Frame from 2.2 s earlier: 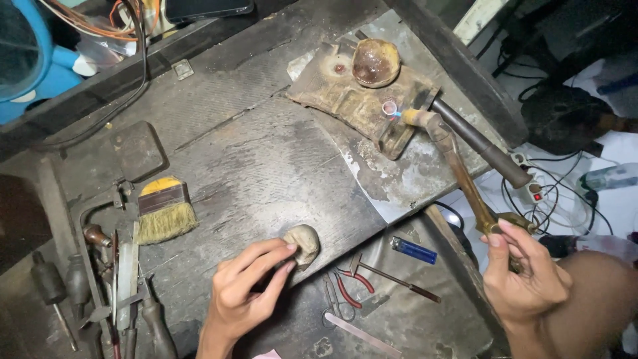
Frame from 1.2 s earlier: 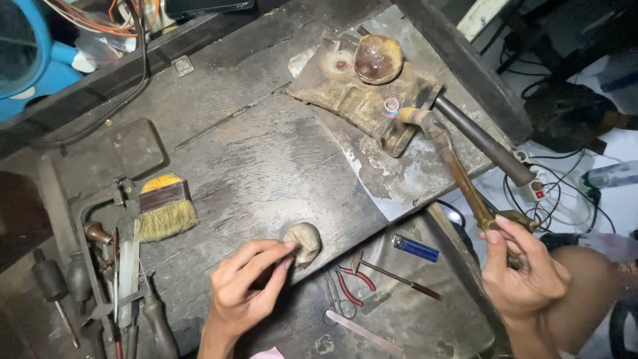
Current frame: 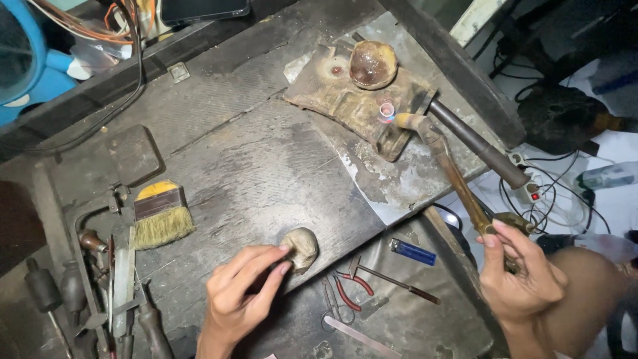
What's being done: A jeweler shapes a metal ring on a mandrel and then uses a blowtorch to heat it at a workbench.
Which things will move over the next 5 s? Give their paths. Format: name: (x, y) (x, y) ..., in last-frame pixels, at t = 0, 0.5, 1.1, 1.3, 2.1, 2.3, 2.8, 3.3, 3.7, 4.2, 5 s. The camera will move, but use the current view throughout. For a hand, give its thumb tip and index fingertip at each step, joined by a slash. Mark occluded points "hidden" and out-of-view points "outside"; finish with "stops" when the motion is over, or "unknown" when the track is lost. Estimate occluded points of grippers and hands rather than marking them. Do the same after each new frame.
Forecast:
right hand: (491, 231)/(499, 224) (494, 229)/(503, 223) (493, 229)/(502, 222) (491, 229)/(501, 222) (481, 223)/(489, 216) stops

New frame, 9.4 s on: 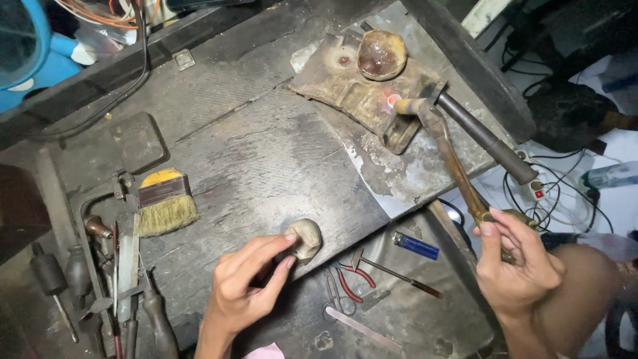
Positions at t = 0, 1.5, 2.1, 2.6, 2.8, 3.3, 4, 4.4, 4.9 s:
brass blowtorch: (452, 162) (451, 161) (461, 153) (456, 163) (453, 162) (459, 152) (452, 160) (460, 151) (456, 159)
right hand: (487, 219)/(496, 210) (488, 218)/(496, 210) (494, 210)/(503, 203) (494, 221)/(502, 214) (491, 219)/(500, 210) (494, 208)/(502, 200) (491, 218)/(499, 209) (496, 209)/(504, 200) (498, 217)/(503, 208)

